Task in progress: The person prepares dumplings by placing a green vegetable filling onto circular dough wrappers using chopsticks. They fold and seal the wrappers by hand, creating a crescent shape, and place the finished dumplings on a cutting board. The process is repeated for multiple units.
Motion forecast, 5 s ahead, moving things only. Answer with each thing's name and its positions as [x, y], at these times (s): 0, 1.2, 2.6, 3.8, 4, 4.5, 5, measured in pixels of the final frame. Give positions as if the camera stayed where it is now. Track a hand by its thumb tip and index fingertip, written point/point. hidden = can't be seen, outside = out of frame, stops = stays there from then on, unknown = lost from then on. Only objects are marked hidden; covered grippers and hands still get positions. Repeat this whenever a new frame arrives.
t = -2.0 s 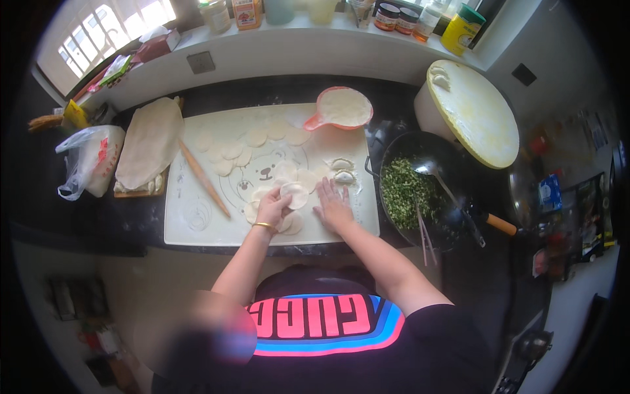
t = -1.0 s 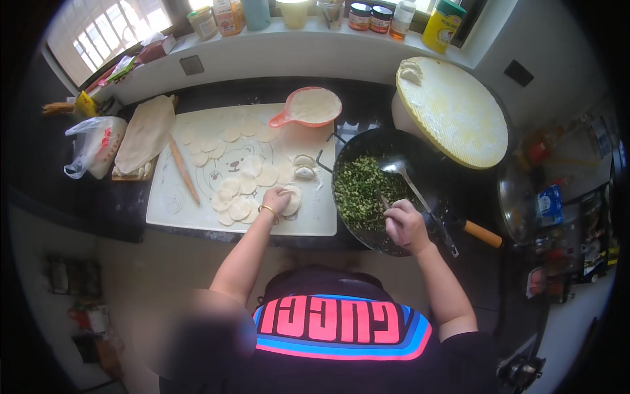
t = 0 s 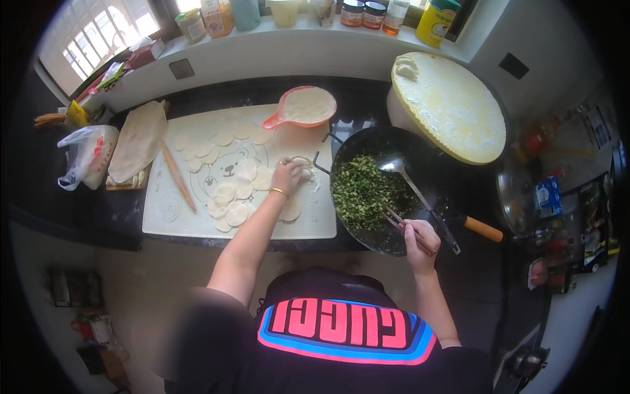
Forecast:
pair of brown chopsticks: [408, 230] [411, 225] [382, 272] [382, 272] [382, 272] [382, 272] hidden
crescent-shaped dumpling: [304, 174] [302, 174] [336, 213] [341, 214] [341, 214] [340, 213] [333, 213]
left hand: [301, 176]/[301, 167] [297, 182]/[290, 156] [337, 225]/[330, 198] [340, 224]/[345, 211] [340, 224]/[345, 211] [338, 219]/[339, 199] [334, 212]/[319, 179]
right hand: [408, 226]/[408, 222] [413, 223]/[411, 220] [347, 216]/[337, 202] [352, 219]/[341, 205] [352, 219]/[340, 206] [351, 217]/[339, 203] [347, 217]/[336, 202]

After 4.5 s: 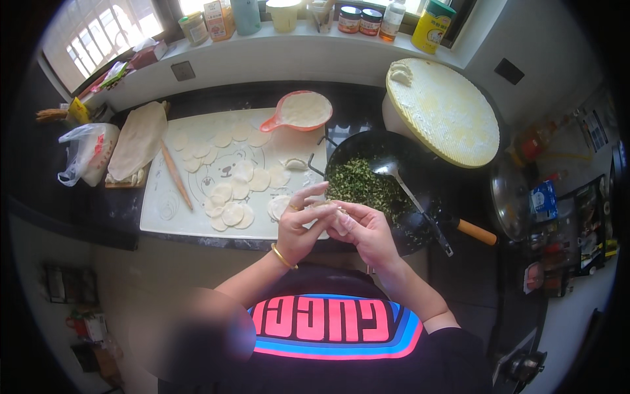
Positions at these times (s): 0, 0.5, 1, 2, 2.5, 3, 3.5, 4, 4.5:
pair of brown chopsticks: [370, 269] hidden hidden hidden hidden hidden [370, 244] [367, 236] [413, 220]
crescent-shaped dumpling: [330, 210] [323, 210] [328, 212] [328, 209] [327, 210] [323, 211] [293, 188] [300, 176] [299, 177]
left hand: [329, 218]/[330, 198] [325, 211]/[312, 179] [308, 200]/[332, 196] [295, 193]/[335, 193] [296, 193]/[334, 191] [300, 194]/[329, 191] [300, 186]/[299, 181] [304, 180]/[305, 172] [287, 205]/[280, 192]
right hand: [342, 216]/[331, 203] [338, 216]/[328, 201] [334, 216]/[330, 203] [329, 217]/[330, 209] [338, 223]/[337, 209] [338, 224]/[338, 199] [365, 216]/[360, 210] [373, 241]/[363, 234] [412, 214]/[410, 212]

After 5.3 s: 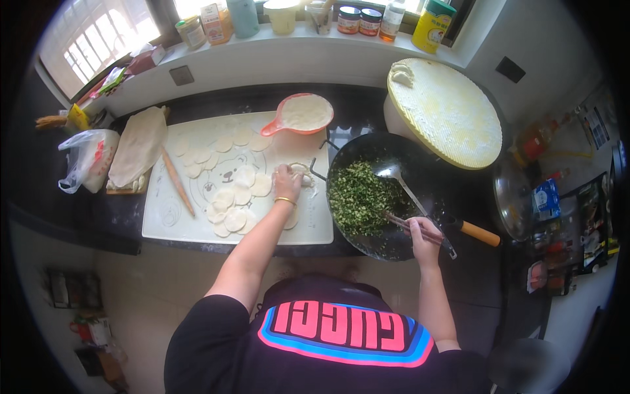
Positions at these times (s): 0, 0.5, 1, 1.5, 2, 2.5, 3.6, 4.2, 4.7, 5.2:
round dough wrapper: [291, 218] [291, 218] [291, 218] [287, 221] [289, 208] [318, 204] [339, 196] [259, 209] [219, 215] [208, 217]
pair of brown chopsticks: [414, 229] [416, 229] [414, 225] [406, 218] [393, 207] [401, 208] [406, 222] [376, 220] stops
left hand: [301, 175]/[290, 169] [293, 171]/[287, 169] [290, 219]/[282, 201] [284, 215]/[277, 204] [270, 197]/[282, 190] [295, 175]/[320, 180] [314, 172]/[343, 178] [253, 199]/[278, 197] [230, 208]/[253, 209] [226, 213]/[250, 215]
right hand: [412, 221]/[409, 223] [417, 221]/[413, 222] [416, 218]/[413, 216] [408, 209]/[403, 210] [401, 198]/[394, 199] [416, 201]/[407, 203] [407, 224]/[406, 220] [306, 192]/[311, 175] [302, 192]/[315, 180] [298, 185]/[302, 174]

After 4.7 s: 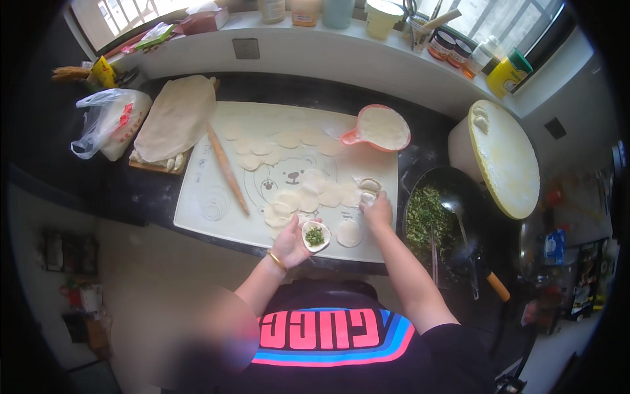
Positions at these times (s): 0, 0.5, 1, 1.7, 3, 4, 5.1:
round dough wrapper: [315, 236] [307, 241] [294, 241] [293, 219] [399, 233] [422, 216] [426, 226]
pair of brown chopsticks: [435, 254] [435, 254] [435, 254] hidden [461, 239] [469, 247] [473, 242]
crescent-shaped dumpling: [368, 198] [368, 193] [303, 154] [270, 128] stops
left hand: [294, 213]/[320, 219] [288, 218]/[315, 224] [272, 220]/[299, 223] [269, 195]/[300, 199] [383, 206]/[410, 217] [407, 189]/[431, 203] [413, 196]/[437, 215]
right hand: [362, 205]/[376, 195] [361, 198]/[366, 188] [299, 163]/[301, 150] [338, 154]/[336, 139] [464, 231]/[459, 230] [474, 261]/[477, 255] [494, 239]/[487, 241]

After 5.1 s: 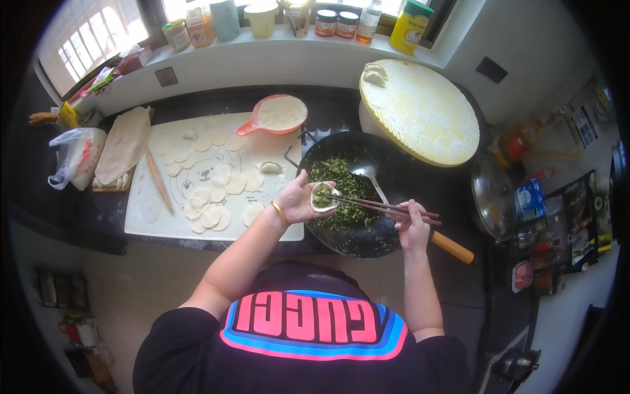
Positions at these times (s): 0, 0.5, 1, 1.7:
round dough wrapper: [324, 197] [327, 202] [325, 202] [309, 191]
pair of brown chopsticks: [385, 208] [387, 207] [385, 201] [361, 236]
left hand: [303, 169]/[335, 184] [307, 171]/[339, 188] [305, 172]/[337, 190] [288, 165]/[318, 177]
right hand: [413, 202]/[405, 204] [411, 196]/[401, 200] [410, 190]/[402, 195] [357, 239]/[359, 239]

